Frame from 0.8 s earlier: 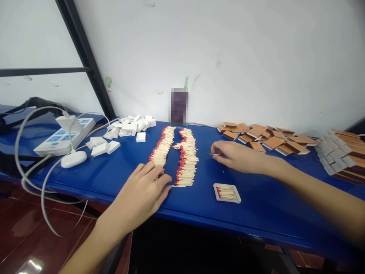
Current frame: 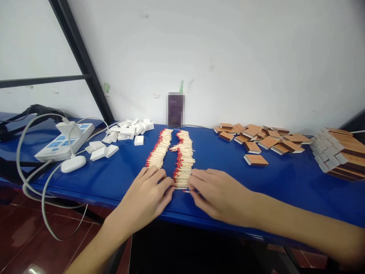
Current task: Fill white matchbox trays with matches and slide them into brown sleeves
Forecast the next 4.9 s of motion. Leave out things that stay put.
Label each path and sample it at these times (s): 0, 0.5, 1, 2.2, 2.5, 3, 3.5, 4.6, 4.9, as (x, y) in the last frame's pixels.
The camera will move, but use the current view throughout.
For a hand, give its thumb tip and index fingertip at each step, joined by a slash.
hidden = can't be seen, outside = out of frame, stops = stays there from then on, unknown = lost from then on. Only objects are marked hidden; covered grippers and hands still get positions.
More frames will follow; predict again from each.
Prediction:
left hand: (172, 186)/(170, 189) (174, 197)/(186, 205) (169, 203)/(182, 210) outside (167, 233)/(196, 216) (171, 210)/(175, 189) (168, 194)/(174, 198) (177, 199)/(177, 189) (176, 197)/(177, 186)
right hand: (193, 192)/(194, 195) (213, 188)/(214, 186) (217, 195)/(207, 182) (185, 189)/(189, 191) (186, 191)/(189, 194) (186, 195)/(185, 193) (186, 193)/(187, 192) (186, 192)/(190, 193) (186, 192)/(189, 191)

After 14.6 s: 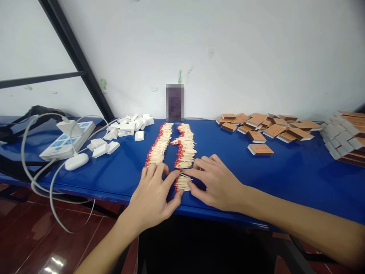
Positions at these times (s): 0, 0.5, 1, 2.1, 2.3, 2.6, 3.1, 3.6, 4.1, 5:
bunch of red-tipped matches: (183, 183) (183, 183) (183, 183) (184, 185) (187, 186) (189, 182) (183, 181) (186, 180) (207, 164) (210, 168)
left hand: (180, 190)/(180, 174) (180, 189)/(180, 174) (180, 189)/(179, 176) (182, 187)/(181, 188) (182, 185)/(178, 189) (179, 183)/(180, 187) (182, 184)/(181, 184) (182, 182)/(178, 184) (199, 166)/(198, 167) (208, 169)/(206, 171)
right hand: (189, 181)/(184, 176) (189, 182)/(187, 179) (188, 188)/(184, 178) (188, 186)/(194, 187) (191, 185)/(196, 187) (198, 179)/(199, 187) (194, 180)/(196, 185) (196, 179)/(197, 185) (214, 164)/(218, 171) (213, 170)/(213, 173)

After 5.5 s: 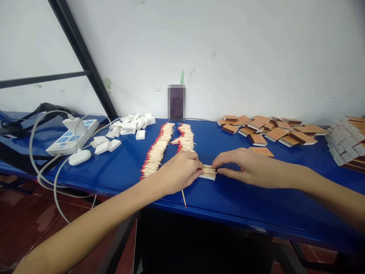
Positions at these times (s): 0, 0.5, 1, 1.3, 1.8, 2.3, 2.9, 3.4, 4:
single red-tipped match: (184, 199) (184, 199) (184, 199) (184, 199) (184, 199) (188, 196) (185, 183) (186, 182) hidden
left hand: (203, 171)/(204, 171) (203, 171)/(202, 173) (197, 169)/(199, 169) (194, 169)/(200, 169) (194, 172)/(199, 169) (184, 190)/(183, 193) (181, 180)/(179, 181) (181, 184)/(179, 183) (204, 177)/(200, 175)
right hand: (218, 171)/(213, 174) (212, 170)/(211, 173) (211, 172)/(210, 172) (213, 175)/(208, 170) (212, 179)/(207, 171) (216, 181)/(209, 174) (217, 182)/(201, 174) (216, 185)/(205, 178) (216, 184)/(208, 166)

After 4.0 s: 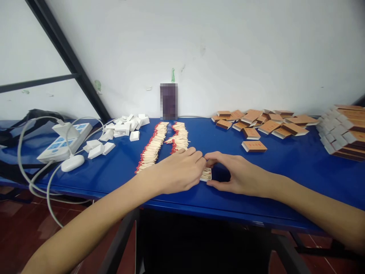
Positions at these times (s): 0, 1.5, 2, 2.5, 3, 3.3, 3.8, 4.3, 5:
left hand: (199, 175)/(195, 173) (195, 175)/(196, 180) (199, 177)/(197, 181) (196, 167)/(207, 161) (197, 171)/(202, 171) (201, 175)/(203, 177) (197, 177)/(197, 167) (197, 177)/(199, 172) (197, 178)/(201, 171)
right hand: (211, 181)/(202, 164) (211, 182)/(205, 168) (211, 183)/(206, 168) (210, 181)/(205, 179) (208, 180)/(206, 175) (208, 179)/(205, 170) (208, 180)/(201, 168) (209, 180)/(204, 176) (255, 153)/(244, 146)

